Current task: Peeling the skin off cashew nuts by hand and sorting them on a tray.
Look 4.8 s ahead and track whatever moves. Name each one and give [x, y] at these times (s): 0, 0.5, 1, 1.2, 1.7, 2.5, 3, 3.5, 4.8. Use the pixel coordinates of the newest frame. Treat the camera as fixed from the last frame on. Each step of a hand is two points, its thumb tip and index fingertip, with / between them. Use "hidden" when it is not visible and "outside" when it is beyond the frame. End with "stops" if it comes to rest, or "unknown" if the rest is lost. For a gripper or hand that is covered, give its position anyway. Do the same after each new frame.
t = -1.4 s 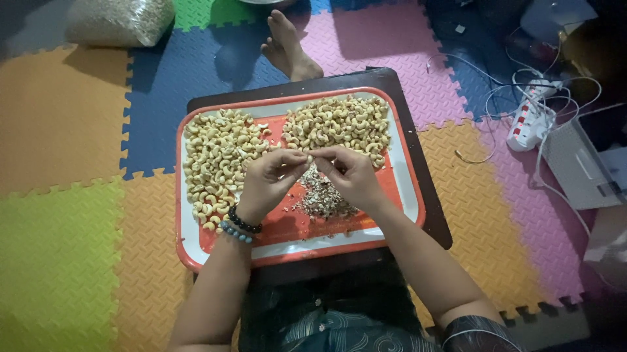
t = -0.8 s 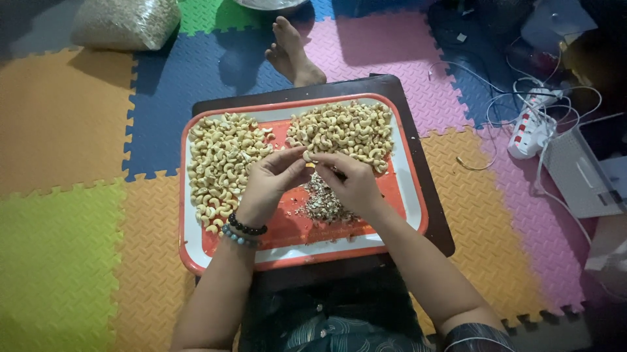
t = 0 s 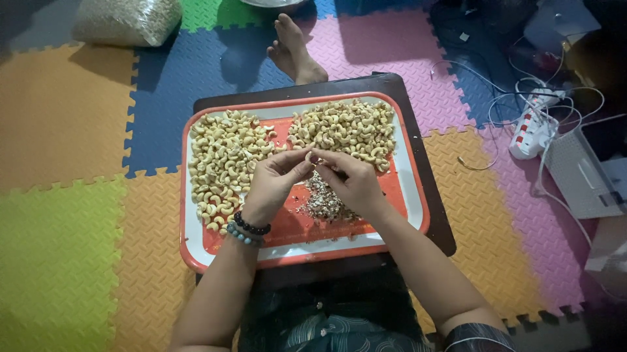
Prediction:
right hand: [319, 166]/[314, 150] [319, 161]/[315, 149] [320, 164]/[314, 149] [320, 163]/[313, 152] [318, 165]/[312, 154] [326, 156]/[317, 148] [324, 157]/[316, 151] [322, 163]/[315, 153] [323, 162]/[315, 155]

